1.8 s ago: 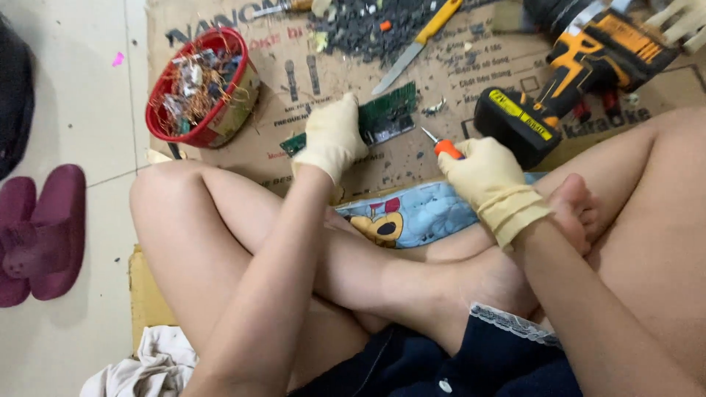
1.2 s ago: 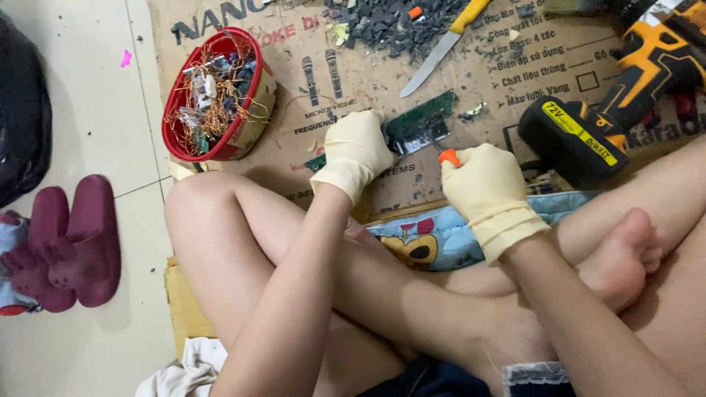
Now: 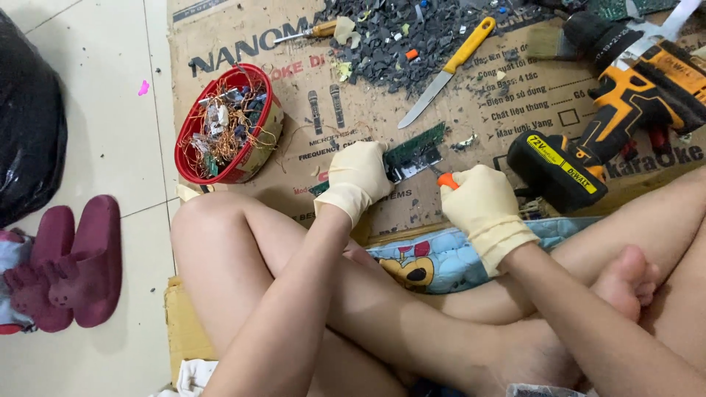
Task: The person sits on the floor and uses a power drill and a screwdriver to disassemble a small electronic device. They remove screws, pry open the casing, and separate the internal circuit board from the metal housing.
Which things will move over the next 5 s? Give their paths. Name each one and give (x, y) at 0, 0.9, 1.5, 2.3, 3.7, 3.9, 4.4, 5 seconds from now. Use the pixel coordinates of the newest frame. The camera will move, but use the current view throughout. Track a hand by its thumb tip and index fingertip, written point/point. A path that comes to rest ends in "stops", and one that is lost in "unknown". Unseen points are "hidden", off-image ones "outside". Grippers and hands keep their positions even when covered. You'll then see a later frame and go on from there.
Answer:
green circuit board in metal housing: (388, 163) (391, 163) (381, 151) (383, 154) (378, 154) (375, 149) (372, 148) (367, 158)
orange and blue screwdriver: (449, 183) (444, 178) hidden hidden hidden hidden (476, 164) (476, 164)
left hand: (383, 182)/(387, 158) (382, 178)/(388, 156) (381, 178)/(371, 153) (366, 171)/(370, 153) (360, 167)/(363, 161) (361, 163)/(365, 151) (368, 169)/(363, 151) (366, 151)/(374, 150)
right hand: (449, 186)/(453, 187) (438, 186)/(444, 184) (425, 174)/(420, 154) (422, 152)/(429, 150) (436, 166)/(435, 157) (441, 166)/(440, 165) (429, 170)/(434, 166) (417, 131)/(428, 97)

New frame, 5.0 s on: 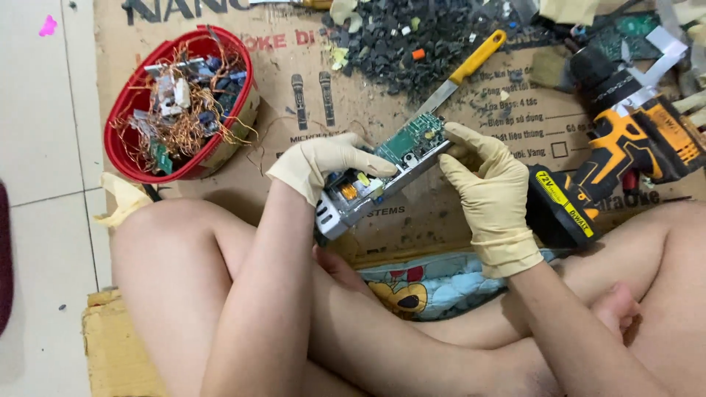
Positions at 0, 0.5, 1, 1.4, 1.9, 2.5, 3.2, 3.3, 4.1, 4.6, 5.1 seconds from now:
green circuit board in metal housing: (383, 179) (385, 188) (387, 192) (388, 192) (396, 195) (397, 200) (404, 191) (404, 192) (395, 162) (378, 193) (376, 164)
yellow and black cordless drill: (612, 143) (612, 143) (612, 143) (612, 143) (612, 143) (612, 143) (612, 143) (612, 143) (612, 143) (612, 143) (598, 156)
left hand: (395, 177)/(380, 166) (398, 164)/(389, 165) (396, 175)/(394, 172) (389, 171)/(392, 165) (394, 170)/(412, 181) (391, 176)/(404, 176) (404, 190)/(396, 169) (404, 195)/(401, 174) (392, 188)/(375, 144) (489, 207)/(490, 201) (390, 189)/(345, 127)
right hand: (441, 160)/(456, 128) (431, 137)/(441, 97) (429, 140)/(442, 101) (429, 137)/(444, 103) (436, 135)/(453, 100) (437, 135)/(456, 101) (444, 158)/(469, 121) (446, 157)/(469, 122) (479, 171)/(478, 170) (486, 201)/(486, 202) (586, 143)/(588, 145)

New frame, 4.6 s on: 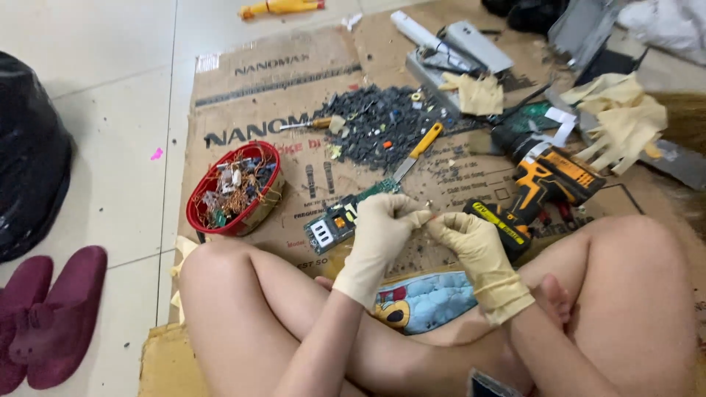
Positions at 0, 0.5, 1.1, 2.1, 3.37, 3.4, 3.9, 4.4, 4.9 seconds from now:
green circuit board in metal housing: (347, 216) (355, 211) (361, 214) (337, 208) (323, 228) (323, 228) (324, 228) (323, 234) (322, 237)
yellow and black cordless drill: (532, 185) (519, 191) (537, 185) (454, 243) (422, 229) (423, 229) (425, 229) (427, 211) (421, 211)
left hand: (425, 219)/(424, 214) (371, 233)/(334, 189) (374, 206)/(361, 230) (343, 204)/(338, 200) (346, 212)/(342, 200) (346, 212)/(342, 200) (347, 213)/(343, 202) (353, 216)/(344, 210) (352, 216)/(345, 214)
right hand: (431, 222)/(435, 226) (513, 185)/(518, 188) (528, 190)/(522, 196) (435, 255)/(416, 244) (410, 241)/(396, 233) (410, 242)/(395, 232) (415, 240)/(416, 248) (412, 222)/(418, 229) (408, 230)/(410, 232)

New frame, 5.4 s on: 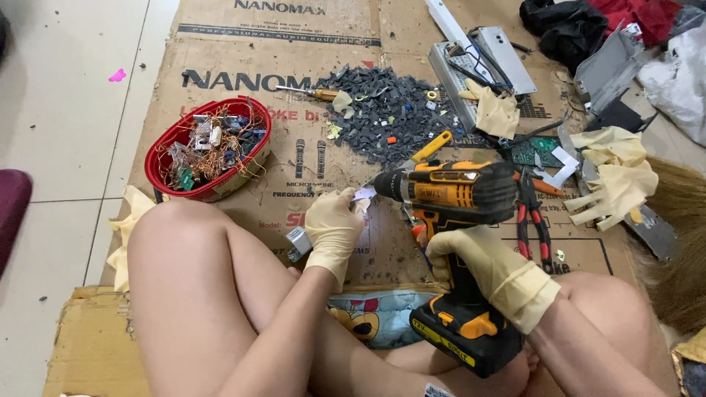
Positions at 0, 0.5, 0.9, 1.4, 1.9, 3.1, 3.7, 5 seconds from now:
green circuit board in metal housing: (329, 222) (329, 221) (337, 221) (349, 222) (351, 214) (359, 218) (351, 228) (404, 196)
yellow and black cordless drill: (461, 243) (466, 251) (478, 260) (502, 244) (502, 244) (483, 243) (483, 243) (488, 262)
left hand: (361, 203)/(354, 199) (361, 206)/(354, 197) (367, 208)/(361, 192) (389, 216)/(377, 192) (389, 203)/(381, 207) (360, 232)/(335, 207) (377, 220)/(366, 217) (425, 223)/(390, 213)
right hand: (431, 244)/(439, 263) (442, 256)/(442, 262) (458, 264)/(455, 274) (491, 239)/(490, 236) (495, 236)/(469, 220) (412, 226)/(413, 219) (406, 223)/(405, 224) (483, 208)/(478, 199)

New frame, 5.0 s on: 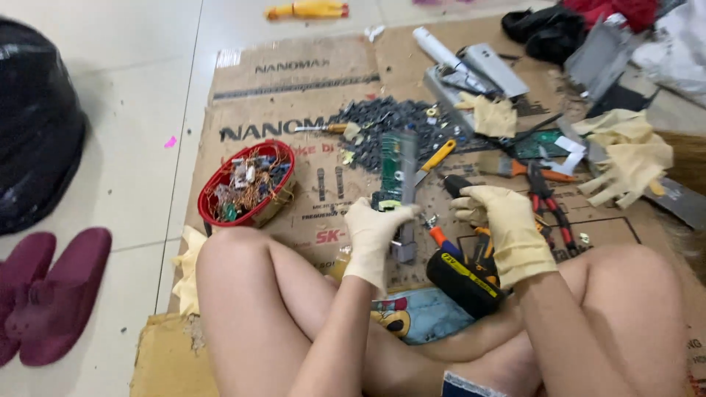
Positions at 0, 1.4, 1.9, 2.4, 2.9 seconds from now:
green circuit board in metal housing: (396, 193) (474, 188) (477, 207) (465, 218) (428, 226)
yellow and black cordless drill: (485, 243) (564, 339) stops
left hand: (417, 212)/(387, 210) (480, 256)/(424, 193) (460, 246)/(419, 196) (447, 243)/(419, 210) (410, 229)/(412, 218)
right hand: (470, 193)/(465, 188) (505, 194)/(510, 181) (512, 233)/(510, 220) (488, 236)/(491, 246) (452, 221)/(461, 230)

